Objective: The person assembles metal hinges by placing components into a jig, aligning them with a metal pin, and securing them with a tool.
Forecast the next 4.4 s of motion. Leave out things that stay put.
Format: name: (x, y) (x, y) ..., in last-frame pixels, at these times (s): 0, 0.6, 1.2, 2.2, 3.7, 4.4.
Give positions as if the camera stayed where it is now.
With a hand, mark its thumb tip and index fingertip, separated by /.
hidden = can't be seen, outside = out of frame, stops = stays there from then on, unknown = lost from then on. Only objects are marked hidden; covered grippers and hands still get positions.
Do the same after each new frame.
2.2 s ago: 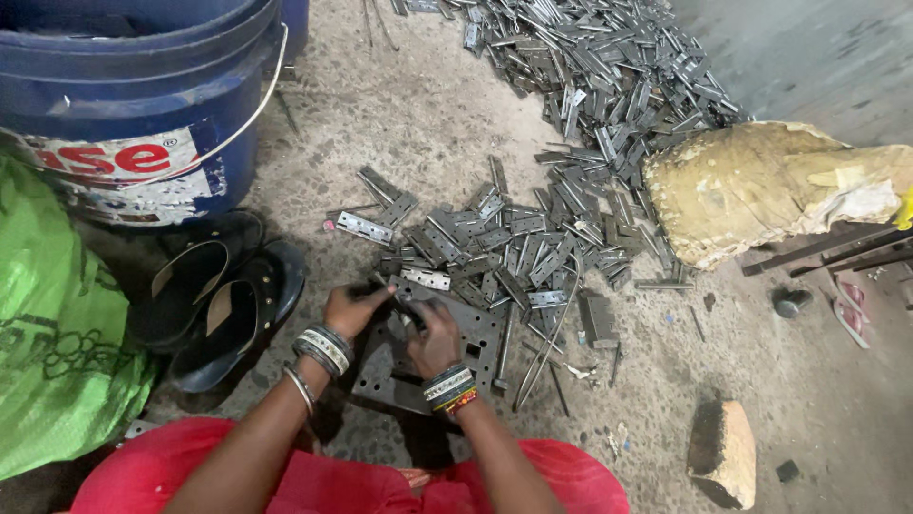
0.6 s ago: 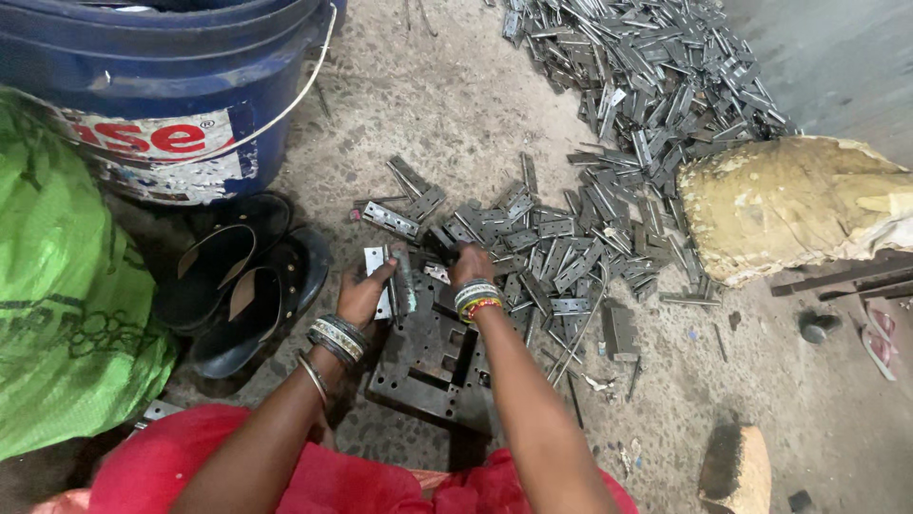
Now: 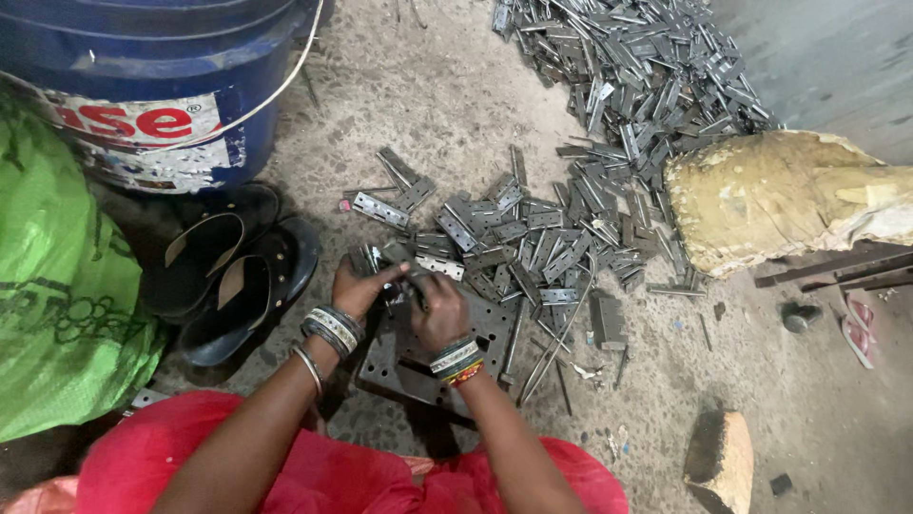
stack of metal hinges: (371, 266) (384, 260) (388, 274) (376, 269) (396, 278) (394, 282)
left hand: (397, 270)/(377, 252) (404, 272)/(392, 251) (397, 254)/(396, 248) (390, 257)/(386, 252) (414, 284)/(401, 261) (401, 274)/(397, 264)
right hand: (418, 294)/(419, 277) (435, 283)/(434, 272) (434, 276)/(436, 271) (454, 312)/(453, 287) (434, 307)/(428, 291) (446, 278)/(449, 263)

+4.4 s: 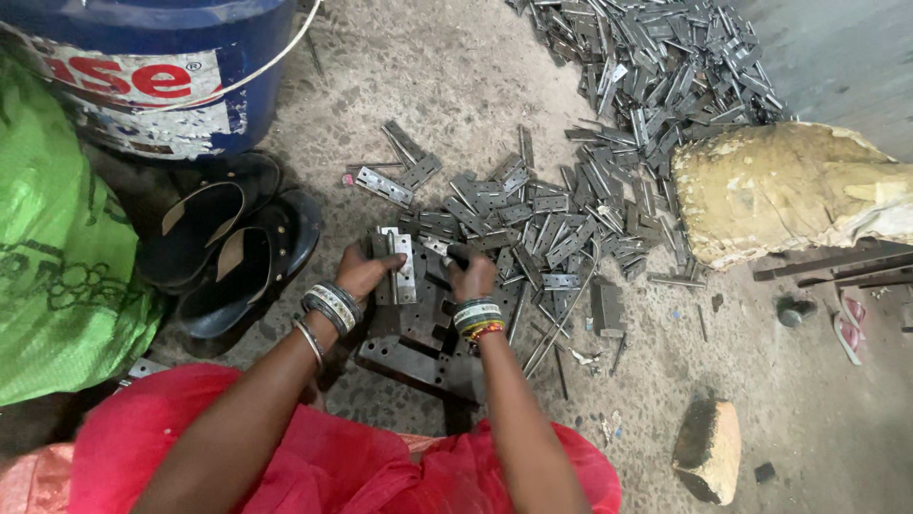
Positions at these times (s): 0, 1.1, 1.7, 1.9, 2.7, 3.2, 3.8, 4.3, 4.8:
stack of metal hinges: (395, 264) (369, 251) (367, 256) (368, 254) (380, 251) (371, 250) (365, 250) (370, 253) (381, 255)
left hand: (403, 257)/(399, 245) (387, 243)/(383, 233) (383, 240)/(380, 231) (383, 243)/(379, 231) (393, 246)/(388, 239) (392, 244)/(384, 237) (383, 240)/(378, 231) (385, 241)/(378, 234) (382, 217)/(383, 227)
right hand: (448, 261)/(451, 246) (447, 273)/(446, 253) (425, 298)/(431, 270) (424, 295)/(428, 274) (440, 246)/(440, 230) (432, 269)/(439, 254) (450, 276)/(449, 259) (427, 300)/(433, 273) (443, 265)/(450, 244)

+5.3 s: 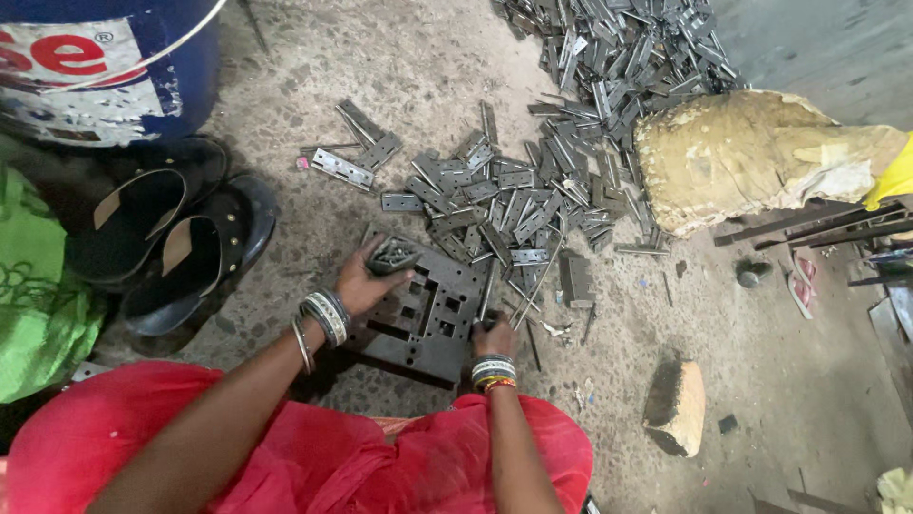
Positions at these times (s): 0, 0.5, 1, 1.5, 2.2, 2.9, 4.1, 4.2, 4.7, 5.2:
steel striking rod: (486, 296) (487, 277) (417, 242) (416, 247) (410, 248) (391, 251) (370, 261) (388, 254) (401, 261) (376, 259)
stack of metal hinges: (391, 258) (389, 266) (389, 265) (388, 267) (392, 269) (387, 268) (376, 272) stops
left hand: (407, 275)/(393, 244) (406, 285)/(401, 258) (403, 287)/(401, 263) (402, 289)/(401, 261) (401, 288)/(402, 265) (401, 285)/(401, 265) stops
right hand: (479, 323)/(493, 313) (483, 306)/(488, 306) (430, 290)/(439, 266) (421, 291)/(428, 271) (421, 297)/(426, 271) (408, 302)/(414, 275) (397, 306)/(402, 277) (403, 303)/(408, 276) (415, 305)/(422, 278) (405, 303)/(410, 274)

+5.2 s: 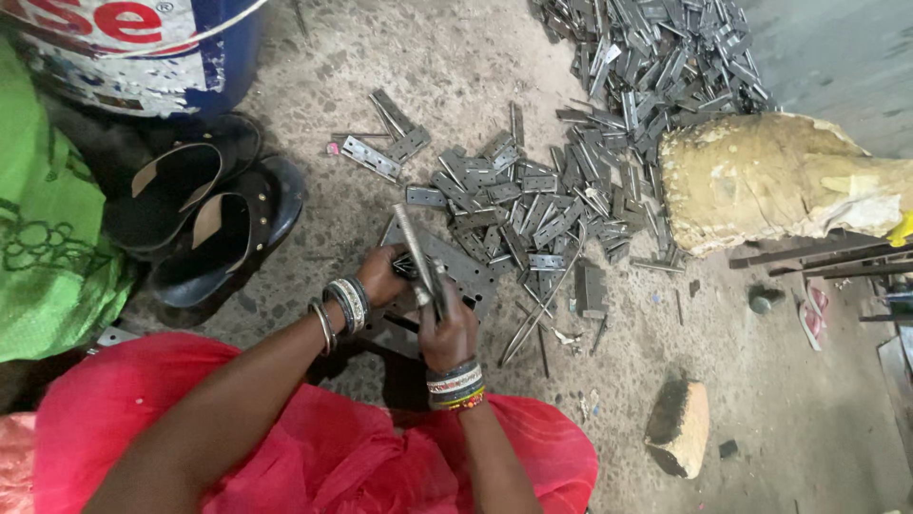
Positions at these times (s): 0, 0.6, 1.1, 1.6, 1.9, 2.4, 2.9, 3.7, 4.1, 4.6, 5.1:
steel striking rod: (415, 254) (501, 299) (501, 302) (507, 307) (509, 309) hidden hidden (571, 321) stops
stack of metal hinges: (405, 266) (411, 256) (388, 233) outside outside hidden hidden hidden hidden hidden hidden
stack of metal hinges: hidden hidden hidden hidden hidden hidden hidden (432, 255) (412, 262) (408, 275) (391, 244)
left hand: (420, 279)/(420, 258) (413, 287)/(405, 251) (422, 245)/(393, 248) outside outside (418, 259)/(407, 244) (420, 239)/(406, 229) (409, 259)/(383, 261) (415, 267)/(402, 264) (398, 258)/(395, 248) (409, 223)/(398, 220)
right hand: (431, 299)/(439, 271) (491, 319)/(507, 315) (486, 331)/(499, 313) (483, 332)/(492, 314) (479, 329)/(491, 312) (481, 296)/(493, 283) (453, 220)/(469, 201) (444, 277)/(449, 260) (418, 296)/(419, 284) (431, 292)/(426, 292) (453, 225)/(470, 203)

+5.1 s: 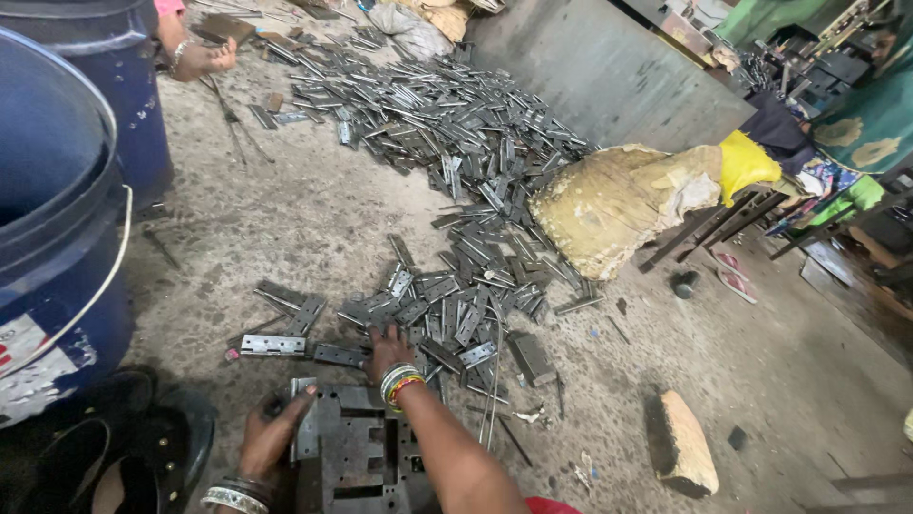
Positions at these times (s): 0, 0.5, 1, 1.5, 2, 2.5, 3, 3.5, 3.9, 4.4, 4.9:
left hand: (309, 391)/(303, 391) (302, 390)/(285, 384) (300, 384)/(303, 395) (312, 401)/(299, 401) (307, 393)/(304, 397) (311, 396)/(307, 392) (313, 406)/(303, 397) (313, 410)/(306, 397) (316, 408)/(304, 402) (315, 409)/(305, 395) (310, 399)/(288, 398)
right hand: (365, 365)/(374, 336) (390, 374)/(388, 359) (355, 428)/(341, 398) (399, 378)/(400, 361) (399, 385)/(398, 369) (391, 402)/(388, 385) (392, 414)/(385, 387) (376, 448)/(371, 410) (377, 440)/(379, 409) (389, 389)/(396, 374) (443, 365)/(449, 346)

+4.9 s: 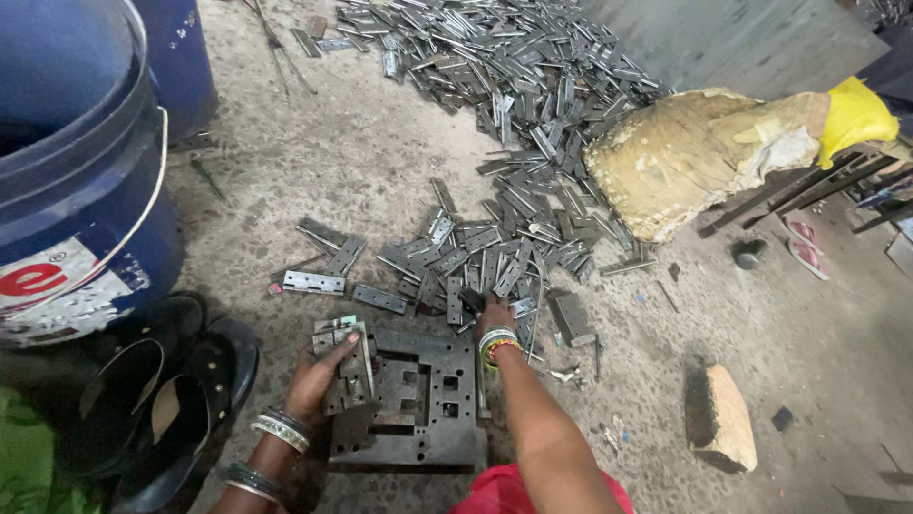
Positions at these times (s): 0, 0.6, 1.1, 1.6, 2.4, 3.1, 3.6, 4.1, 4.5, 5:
steel striking rod: (482, 388) (482, 388) (482, 388) (482, 388) (482, 388) (484, 368) (481, 364) (486, 372) (433, 344) (403, 351)
stack of metal hinges: (344, 366) (344, 371) (347, 372) (338, 362) (344, 370) (347, 348) (373, 364) stops
left hand: (352, 340)/(330, 337) (358, 348)/(350, 339) (369, 356)/(347, 342) (371, 361)/(356, 345) (357, 350)/(343, 339) (374, 353)/(367, 343) (393, 381)/(389, 358) (388, 379)/(383, 352) stops
right hand: (481, 319)/(488, 300) (441, 367)/(435, 334) (421, 375)/(413, 339) (370, 391)/(379, 367) (398, 386)/(392, 383) (470, 394)/(481, 379) (484, 396)/(491, 382) (489, 382)/(492, 394) (434, 387)/(443, 362) (410, 387)/(413, 360)

